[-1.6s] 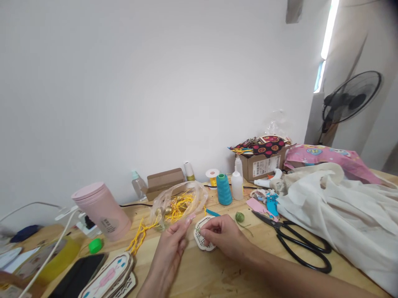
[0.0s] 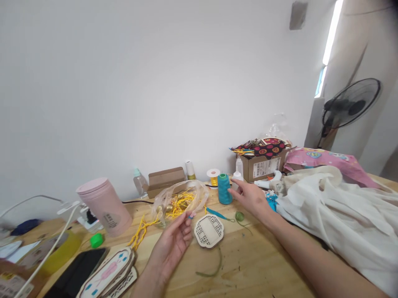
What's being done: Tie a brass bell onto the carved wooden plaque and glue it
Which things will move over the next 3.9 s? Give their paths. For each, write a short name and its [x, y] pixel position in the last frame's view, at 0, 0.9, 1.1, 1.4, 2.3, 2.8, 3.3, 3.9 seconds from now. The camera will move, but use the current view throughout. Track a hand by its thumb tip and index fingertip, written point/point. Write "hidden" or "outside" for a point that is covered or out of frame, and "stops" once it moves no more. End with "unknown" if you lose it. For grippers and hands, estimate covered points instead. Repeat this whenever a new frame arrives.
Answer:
teal thread spool: [224, 190] [215, 185] [214, 192] [219, 202] [221, 197] [226, 198] stops
large black scissors: [305, 233] [305, 233] [305, 233] [305, 233] [305, 233] [305, 233] [286, 234] [278, 250]
left hand: [187, 215]/[191, 213] [203, 219]/[207, 219] [199, 214]/[201, 211] [218, 204]/[221, 198] [204, 176]/[203, 180] [185, 205]/[178, 196] [183, 226]/[176, 213] [182, 226]/[177, 215]
right hand: [230, 190]/[229, 182] [216, 195]/[221, 190] [215, 199]/[221, 193] [217, 205]/[222, 198] [219, 205]/[225, 197] [225, 202]/[228, 191] [306, 245]/[292, 235] [270, 256]/[254, 231]

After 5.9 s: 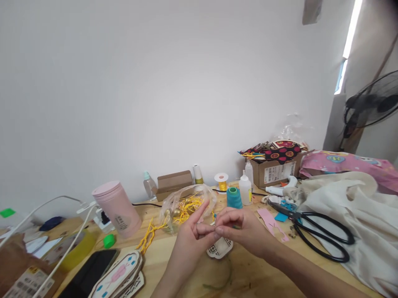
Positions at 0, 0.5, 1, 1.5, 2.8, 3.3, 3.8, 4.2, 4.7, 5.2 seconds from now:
thin sewing needle: hidden hidden hidden hidden [219, 232] [218, 239] [218, 246] [218, 246] [216, 250] hidden
left hand: [223, 230]/[207, 202] [195, 223]/[196, 210] [203, 233]/[204, 217] [209, 237]/[212, 225] [217, 229]/[223, 228] [208, 227]/[215, 227] [220, 234]/[225, 232] [220, 235]/[226, 242] [219, 235]/[223, 251] [214, 230]/[222, 238]
right hand: [218, 229]/[216, 233] [224, 223]/[225, 233] [220, 226]/[224, 235] [220, 231]/[221, 238] [219, 234]/[220, 242] [222, 234]/[224, 241] [218, 244]/[221, 251] [217, 246]/[220, 250] [217, 249]/[220, 251] [220, 226]/[211, 239]

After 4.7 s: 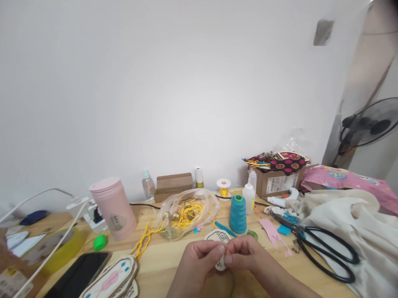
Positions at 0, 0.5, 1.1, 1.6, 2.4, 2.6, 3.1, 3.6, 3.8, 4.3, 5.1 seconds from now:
thin sewing needle: [223, 261] hidden hidden hidden hidden hidden [221, 244] stops
left hand: [228, 245]/[231, 262] [221, 239]/[230, 248] [224, 241]/[226, 244] [211, 235]/[212, 230] [225, 242]/[231, 241] [224, 241]/[229, 253] [216, 233]/[223, 240] [215, 235]/[217, 229] [212, 234]/[214, 230] [217, 235]/[217, 229] [216, 236]/[219, 231]
right hand: [224, 259]/[225, 263] [228, 235]/[216, 248] [225, 246]/[228, 266] [224, 243]/[225, 258] [225, 244]/[221, 258] [224, 247]/[219, 256] [228, 245]/[225, 255] [232, 242]/[231, 253] [230, 246]/[232, 258] stops

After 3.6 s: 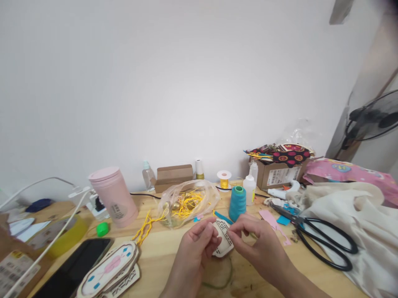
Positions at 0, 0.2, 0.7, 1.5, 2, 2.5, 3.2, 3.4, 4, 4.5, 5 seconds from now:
thin sewing needle: [223, 233] [220, 233] [222, 233] [222, 233] hidden hidden [225, 244] [225, 246] [224, 248] [224, 248] hidden
left hand: [214, 224]/[216, 219] [212, 223]/[214, 219] [216, 224]/[217, 218] [216, 225]/[218, 220] [220, 227]/[223, 222] [222, 228]/[228, 223] [218, 231]/[220, 226] [217, 231]/[218, 225] [219, 229]/[220, 221] [221, 229]/[222, 220] [224, 228]/[222, 217]
right hand: [231, 231]/[230, 241] [230, 235]/[231, 246] [230, 236]/[232, 247] [229, 236]/[231, 247] [227, 229]/[222, 233] [227, 228]/[221, 229] [228, 229]/[223, 233] [229, 230]/[226, 237] [230, 235]/[226, 244] [230, 233]/[226, 241] [228, 229]/[222, 235]

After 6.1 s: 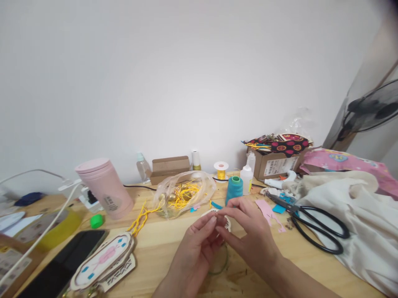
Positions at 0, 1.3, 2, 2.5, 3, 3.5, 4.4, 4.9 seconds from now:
short green cord: [223, 269] [223, 269] [223, 269] [204, 271] [210, 230] [210, 226] stops
left hand: [215, 218]/[218, 214] [219, 223]/[221, 220] [212, 222]/[212, 217] [191, 222]/[190, 215] [196, 223]/[195, 216] [197, 222]/[198, 217] [198, 223]/[199, 217] [194, 222]/[195, 216]
right hand: [222, 223]/[218, 215] [222, 222]/[219, 225] [221, 225]/[216, 221] [214, 271]/[215, 276] [218, 228]/[218, 236] [219, 223]/[218, 231] stops

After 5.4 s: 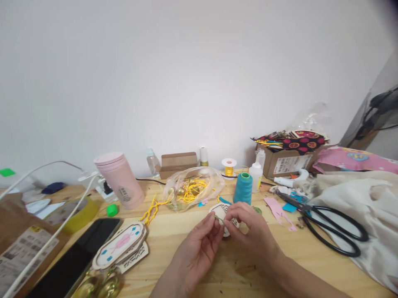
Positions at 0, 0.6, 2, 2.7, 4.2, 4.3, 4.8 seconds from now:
left hand: [213, 221]/[213, 214] [221, 220]/[223, 214] [219, 218]/[218, 214] [223, 220]/[223, 215] [213, 215]/[210, 212] [212, 215]/[209, 211] [207, 213]/[205, 209]
right hand: [227, 220]/[227, 226] [226, 222]/[216, 216] [227, 219]/[226, 222] [222, 227]/[219, 221] [227, 225]/[222, 226] [229, 226]/[223, 225] [230, 228]/[224, 230]

